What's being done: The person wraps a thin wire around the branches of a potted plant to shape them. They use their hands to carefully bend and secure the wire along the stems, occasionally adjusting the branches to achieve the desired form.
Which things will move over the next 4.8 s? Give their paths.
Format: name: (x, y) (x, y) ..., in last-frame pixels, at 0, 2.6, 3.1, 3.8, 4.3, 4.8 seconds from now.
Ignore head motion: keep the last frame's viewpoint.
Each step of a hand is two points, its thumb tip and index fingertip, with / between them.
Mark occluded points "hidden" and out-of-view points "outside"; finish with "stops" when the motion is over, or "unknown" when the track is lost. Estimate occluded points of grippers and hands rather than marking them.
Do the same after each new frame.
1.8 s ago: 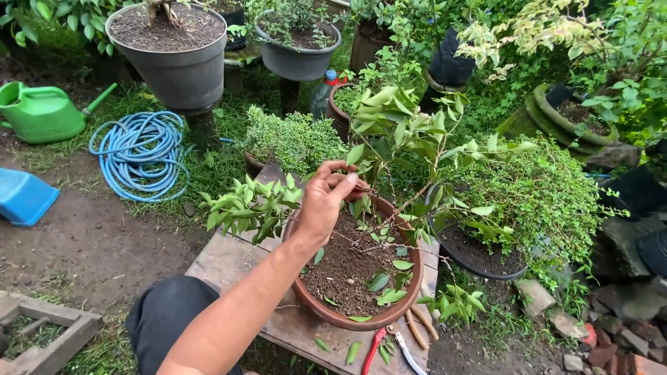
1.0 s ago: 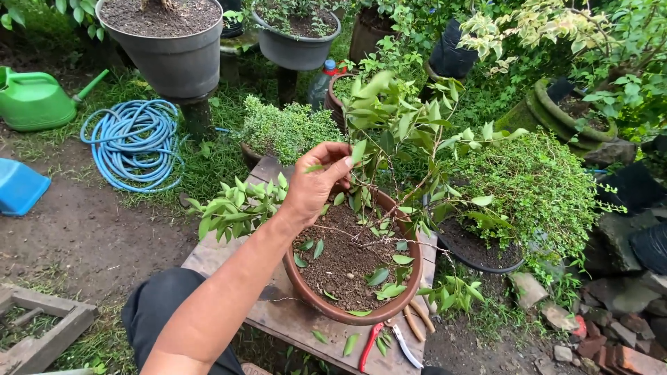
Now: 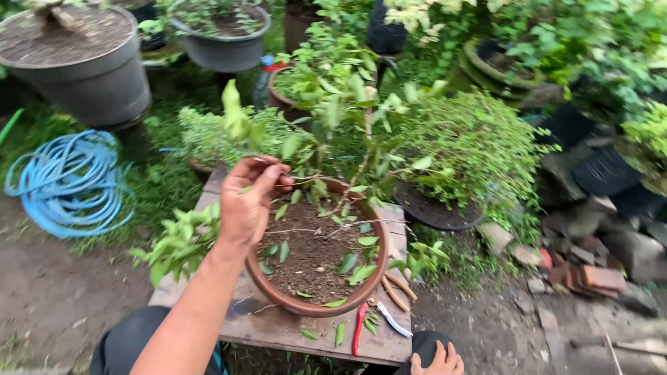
leafy bonsai plant: (328, 141) (331, 140) (333, 129) stops
left hand: (276, 172)/(274, 162) (276, 165)/(283, 159) (282, 155)/(285, 154) (287, 148)/(289, 153) (287, 155)/(287, 146) (293, 146)/(292, 135)

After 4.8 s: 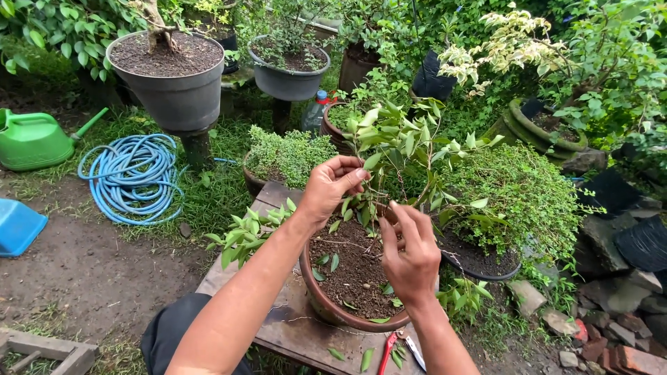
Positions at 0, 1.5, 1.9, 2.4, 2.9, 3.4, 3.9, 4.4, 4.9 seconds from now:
thin metal wire: hidden hidden hidden hidden hidden hidden (404, 367) outside outside
leafy bonsai plant: (391, 161) (415, 196) stops
left hand: (366, 172)/(364, 163) (287, 288)/(292, 284) (298, 328)/(305, 323) (307, 337)/(311, 336) (310, 343)/(316, 339) (315, 352)/(326, 347) (398, 372)/(397, 349) outside outside/(374, 374)
right hand: (384, 222)/(391, 204) outside outside/(409, 366) (413, 301)/(408, 314) (419, 304)/(411, 314) (408, 338)/(410, 332) outside/(410, 374) outside outside

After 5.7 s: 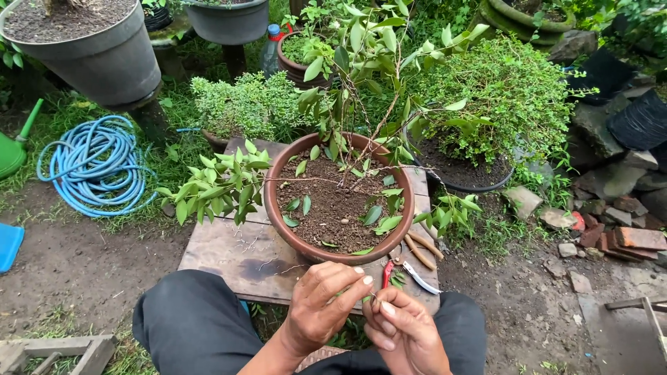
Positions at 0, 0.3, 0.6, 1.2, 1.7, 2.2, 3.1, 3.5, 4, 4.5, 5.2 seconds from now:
thin metal wire: (372, 297) (372, 298) (384, 289) (384, 293) (379, 294) (386, 278) (377, 279) (364, 236) (346, 183) (329, 128) (351, 103)
leafy bonsai plant: (369, 104) (369, 104) (369, 104) (369, 104) (369, 104) (369, 104) (369, 104) (369, 104) (368, 90) (363, 87) (361, 86)
left hand: (358, 294)/(370, 281) (360, 290)/(369, 280) (376, 282)/(375, 285) (378, 287)/(377, 289) (375, 295)/(367, 305) (373, 285)/(370, 275) (369, 268)/(371, 271) (340, 116)/(335, 100) (360, 104)/(357, 91) (335, 98)/(348, 94) (350, 102)/(352, 99)
right hand: (384, 309)/(376, 306) (383, 313)/(375, 307) (394, 297)/(384, 298) (395, 305)/(384, 302) (389, 305)/(382, 299) (398, 292)/(389, 293) (381, 295)/(378, 275) (411, 302)/(405, 292) (428, 302)/(432, 291) (335, 144)/(324, 134) (349, 110)/(346, 90)

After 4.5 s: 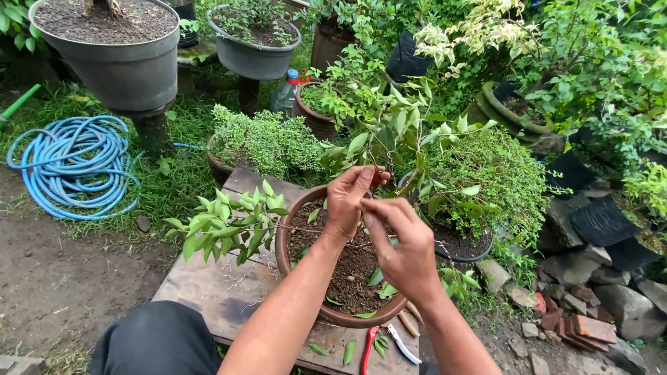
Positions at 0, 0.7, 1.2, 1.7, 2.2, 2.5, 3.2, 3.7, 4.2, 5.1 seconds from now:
thin metal wire: (367, 198) (384, 175) (389, 178) (388, 178) (389, 180) (391, 181) (389, 179) (393, 179) (391, 182) (381, 178)
left hand: (368, 167)/(380, 165) (380, 172)/(382, 169) (384, 175)/(380, 157) (370, 170)/(378, 169) (384, 178)/(387, 170) (394, 186)/(395, 170) (392, 181)/(388, 170) (396, 185)/(395, 171) (387, 180)/(385, 173) (383, 179)/(381, 173)
right hand: (370, 214)/(362, 203) (384, 182)/(385, 164) (401, 183)/(398, 167) (397, 187)/(392, 176) (400, 184)/(394, 175) (402, 185)/(396, 176) (397, 185)/(392, 176) (405, 181)/(400, 176) (396, 194)/(394, 188) (396, 201)/(384, 189)

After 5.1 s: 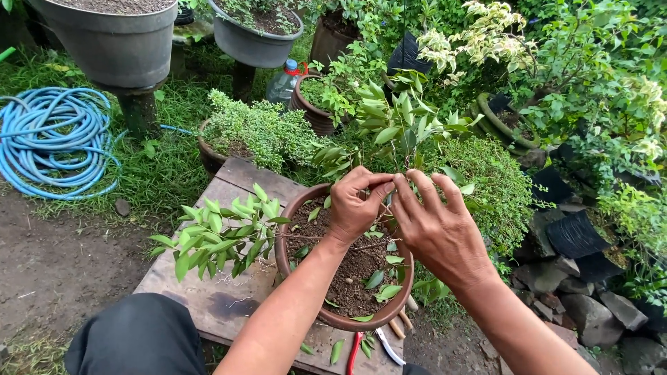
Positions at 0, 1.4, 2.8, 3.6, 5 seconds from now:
thin metal wire: (395, 182) (406, 191) (405, 190) (405, 187) (400, 186)
right hand: (410, 207)/(399, 194) (414, 195)/(410, 194) (404, 205)/(418, 192) (421, 202)/(411, 192) (403, 194)/(412, 194)

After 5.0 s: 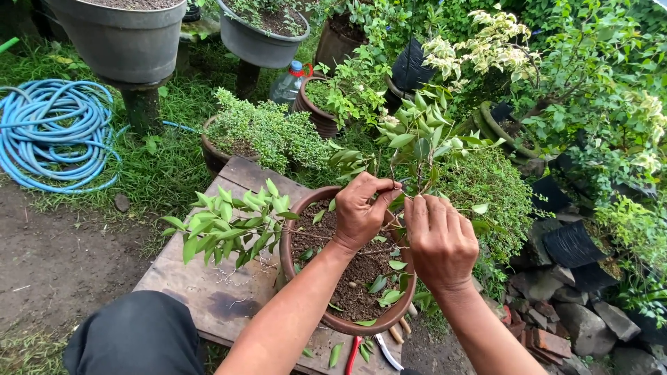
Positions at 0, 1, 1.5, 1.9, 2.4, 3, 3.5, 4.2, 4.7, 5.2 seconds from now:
right hand: (410, 200)/(419, 200) (405, 217)/(413, 203) (428, 218)/(411, 204) (418, 218)/(409, 202) (413, 213)/(408, 203) (419, 212)/(415, 193) (417, 209)/(413, 195) stops

